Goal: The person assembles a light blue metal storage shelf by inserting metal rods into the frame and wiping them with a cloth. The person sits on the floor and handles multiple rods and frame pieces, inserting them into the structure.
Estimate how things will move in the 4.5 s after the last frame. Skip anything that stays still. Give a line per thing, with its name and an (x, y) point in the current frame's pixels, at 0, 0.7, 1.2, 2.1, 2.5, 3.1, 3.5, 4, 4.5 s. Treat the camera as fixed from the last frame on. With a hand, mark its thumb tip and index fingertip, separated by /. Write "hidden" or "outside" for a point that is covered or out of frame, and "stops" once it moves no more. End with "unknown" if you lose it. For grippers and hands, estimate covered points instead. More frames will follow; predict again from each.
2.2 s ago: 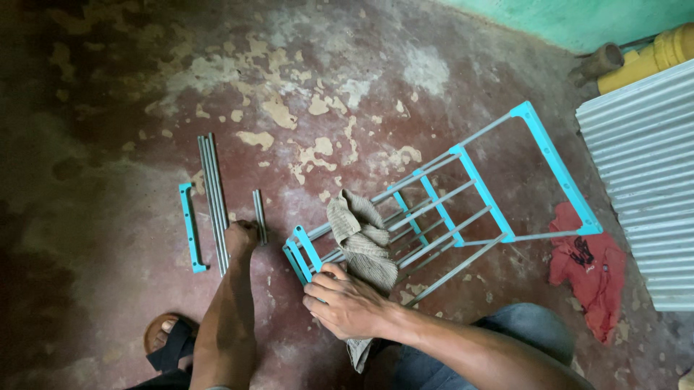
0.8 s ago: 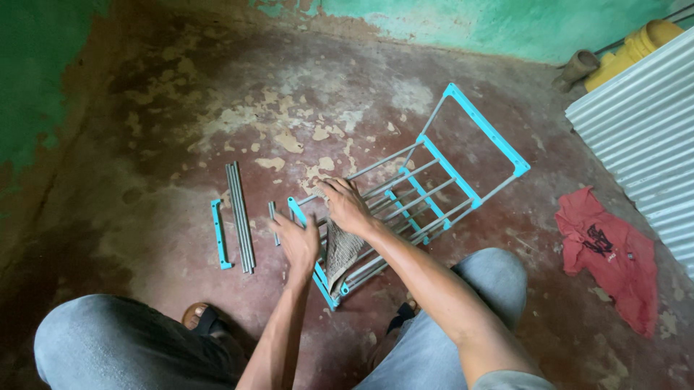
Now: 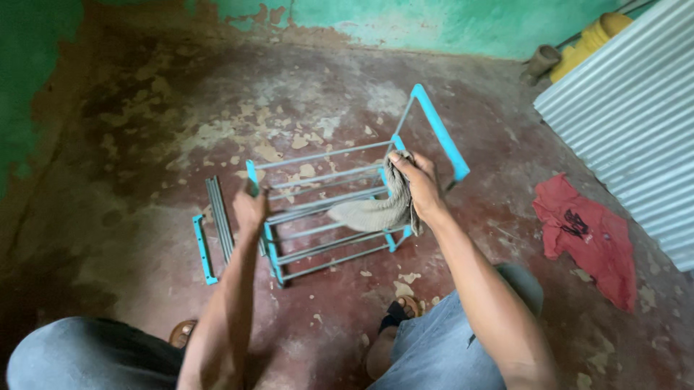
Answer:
light blue shelf frame with metal rods: (331, 211) (329, 202) (329, 202) (322, 202) (331, 203) (330, 196) (326, 188) (337, 179) (339, 154)
grey-beige wiping cloth: (385, 206) (326, 222) (292, 213) (268, 221) (264, 195) (273, 157) (283, 134) (302, 131) (303, 139)
light blue plastic crossbar: (440, 130) (440, 130) (440, 130) (427, 134) (435, 162) (420, 197) (413, 208) (401, 211) (380, 223)
left hand: (266, 187)/(250, 179) (335, 231)/(337, 228) (276, 227)/(264, 208) (275, 241)/(247, 235) (250, 210)/(238, 198) (249, 168)/(242, 150) (261, 145)/(258, 130) (282, 144)/(278, 123) (283, 161)/(279, 149)
right hand: (394, 157)/(389, 162) (323, 214)/(319, 199) (305, 222)/(317, 180) (425, 176)/(441, 164) (421, 219)/(422, 211) (387, 236)/(381, 239) (375, 234)/(368, 233) (353, 236)/(344, 235) (327, 246)/(322, 245)

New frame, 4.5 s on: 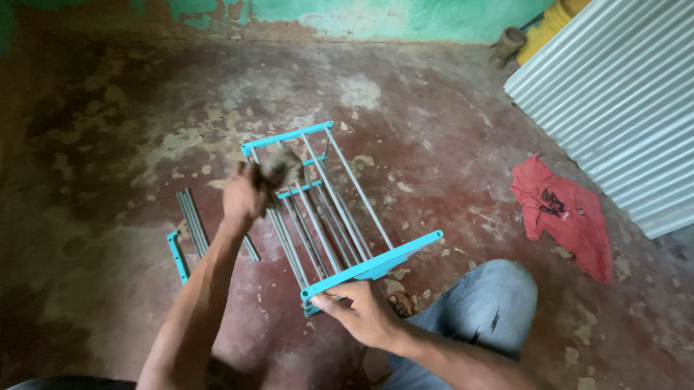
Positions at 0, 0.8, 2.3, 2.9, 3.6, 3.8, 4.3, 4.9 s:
light blue shelf frame with metal rods: (323, 211) (315, 245) (310, 243) (304, 254) (301, 241) (301, 241) (304, 242) (305, 252)
grey-beige wiping cloth: (282, 169) (318, 272) (270, 259) (270, 259) (276, 241) (271, 242) (333, 324) (293, 277)
light blue plastic crossbar: (373, 265) (370, 289) (325, 255) (347, 278) (326, 283) (326, 283) (333, 281) (343, 268)
left hand: (262, 186)/(256, 173) (288, 260)/(276, 225) (234, 264)/(246, 262) (239, 290)/(251, 271) (261, 238)/(258, 243) (260, 234)/(252, 236) (284, 248)/(291, 241) (253, 280)/(267, 273)
right hand: (316, 300)/(310, 295) (429, 271)/(430, 269) (383, 264)/(384, 248) (268, 302)/(259, 273) (304, 264)/(300, 238) (324, 242)/(321, 218) (303, 285)/(299, 269) (262, 292)/(265, 279)

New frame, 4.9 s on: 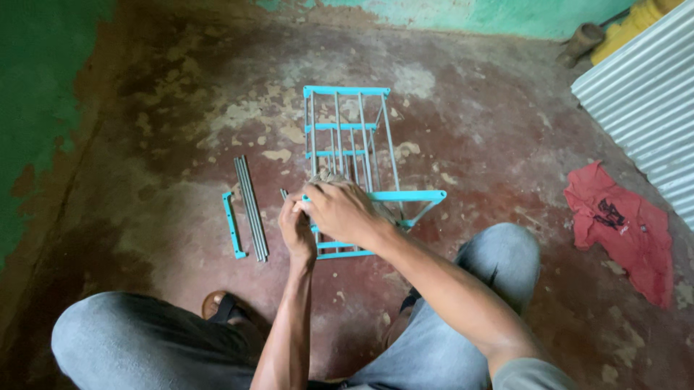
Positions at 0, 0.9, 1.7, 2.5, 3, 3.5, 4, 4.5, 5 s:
light blue shelf frame with metal rods: (347, 163) (340, 163) (340, 164) (338, 164) (337, 166) (335, 166) (336, 165) (338, 164) (335, 154)
grey-beige wiping cloth: (334, 182) (329, 181) (334, 187) (338, 187) (328, 185) (320, 184) (330, 185) (335, 188) (329, 132)
light blue plastic crossbar: (376, 196) (377, 197) (379, 202) (380, 200) (378, 200) (382, 195) (377, 199) (378, 204) (412, 202)
left hand: (297, 205)/(309, 202) (292, 202)/(310, 211) (317, 192)/(315, 192) (310, 190)/(316, 211) (303, 192)/(317, 208) (308, 209)/(316, 209) (307, 207)/(315, 217) (315, 208)/(316, 218) (294, 211)/(301, 215)
right hand: (306, 206)/(309, 197) (300, 206)/(316, 196) (306, 195)/(316, 202) (305, 195)/(318, 207) (298, 201)/(309, 198) (310, 205)/(325, 202) (292, 207)/(320, 207) (291, 205)/(316, 209) (309, 171)/(338, 181)

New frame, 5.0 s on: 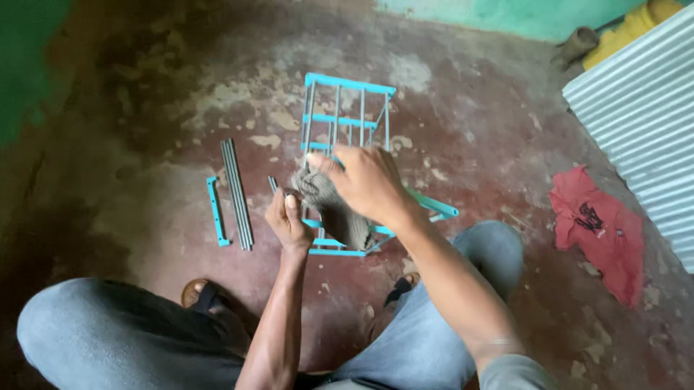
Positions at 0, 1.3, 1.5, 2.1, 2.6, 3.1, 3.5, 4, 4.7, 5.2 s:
light blue shelf frame with metal rods: (342, 146) (342, 162) (347, 161) (379, 151) (384, 142) (386, 151) stops
light blue plastic crossbar: (418, 198) (348, 178) (344, 169) (329, 119) (328, 99) (318, 105) (312, 111) (319, 106) (329, 106) (356, 116)
left hand: (293, 203)/(300, 208) (290, 215)/(287, 215) (293, 199)/(285, 196) (295, 137)/(300, 144) (294, 146)/(295, 132) (327, 173)/(312, 150) (329, 165)/(319, 151) (326, 159)/(312, 155) (317, 157)/(309, 158) (319, 164)/(311, 164)
right hand: (314, 162)/(342, 174) (406, 213)/(401, 210) (399, 211)/(394, 205) (356, 184)/(351, 184) (336, 165)/(336, 163) (350, 169)/(342, 159) (342, 179)/(337, 169) (325, 191)/(322, 191) (317, 189)/(319, 187) (316, 188)/(320, 190)

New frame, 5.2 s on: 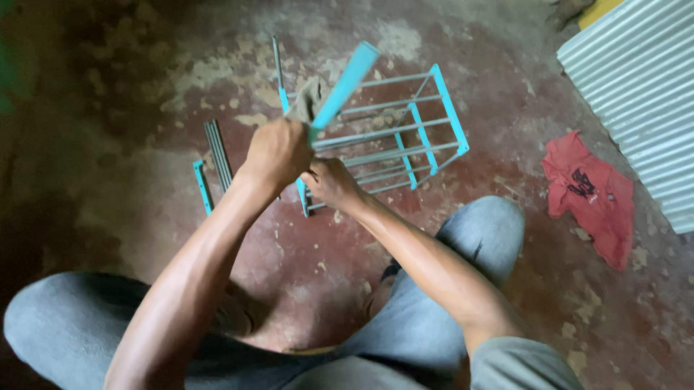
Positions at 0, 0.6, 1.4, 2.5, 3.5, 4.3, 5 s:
light blue shelf frame with metal rods: (374, 135) (374, 136) (377, 136) (377, 139) (378, 147) stops
light blue plastic crossbar: (339, 95) (373, 178) (345, 193) (221, 187) (215, 167) (247, 122) (242, 105)
left hand: (303, 149)/(295, 148) (301, 153)/(309, 151) (415, 264)/(402, 244) (305, 162)/(292, 148) (309, 169)/(306, 162) (277, 130)/(270, 156) (257, 113)/(280, 130)
right hand: (303, 173)/(307, 175) (301, 173)/(306, 168) (301, 170)/(308, 168) (292, 165)/(290, 166) (288, 172)/(290, 178) (291, 167)/(305, 185) (287, 176)/(290, 178)

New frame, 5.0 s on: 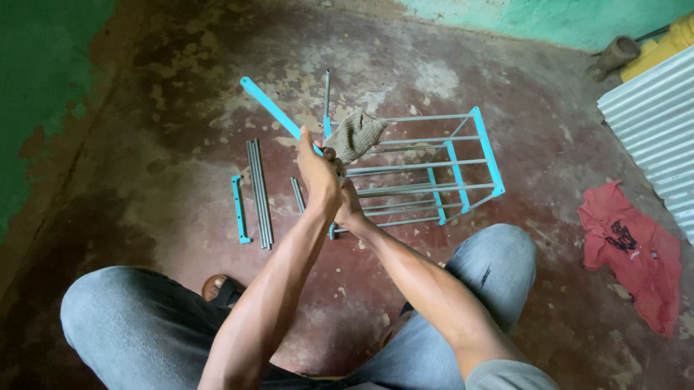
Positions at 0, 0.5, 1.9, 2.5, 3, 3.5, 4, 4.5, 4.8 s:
light blue shelf frame with metal rods: (412, 171) (417, 177) (409, 173) (409, 173) (409, 173) (390, 163) (362, 157) stops
grey-beige wiping cloth: (355, 135) (355, 135) (350, 146) (357, 145) (461, 169) (464, 212) (446, 213) (424, 190) (414, 196)
light blue plastic crossbar: (285, 121) (349, 107) (258, 154) (277, 157) (286, 173) (290, 174) (259, 157) (209, 156) (206, 120)
left hand: (298, 129)/(317, 147) (346, 121)/(344, 146) (258, 160)/(279, 170) (273, 166)/(294, 177) (311, 189)/(317, 185) (315, 188)/(320, 188) (282, 172)/(285, 167) (229, 169)/(262, 173) (236, 150)/(253, 153)
right hand: (317, 190)/(320, 192) (315, 189)/(315, 188) (366, 160)/(360, 133) (368, 152)/(368, 142) (489, 125)/(489, 134) (481, 178)/(482, 180) (452, 180)/(451, 175) (422, 159)/(425, 159) (404, 159)/(408, 150)

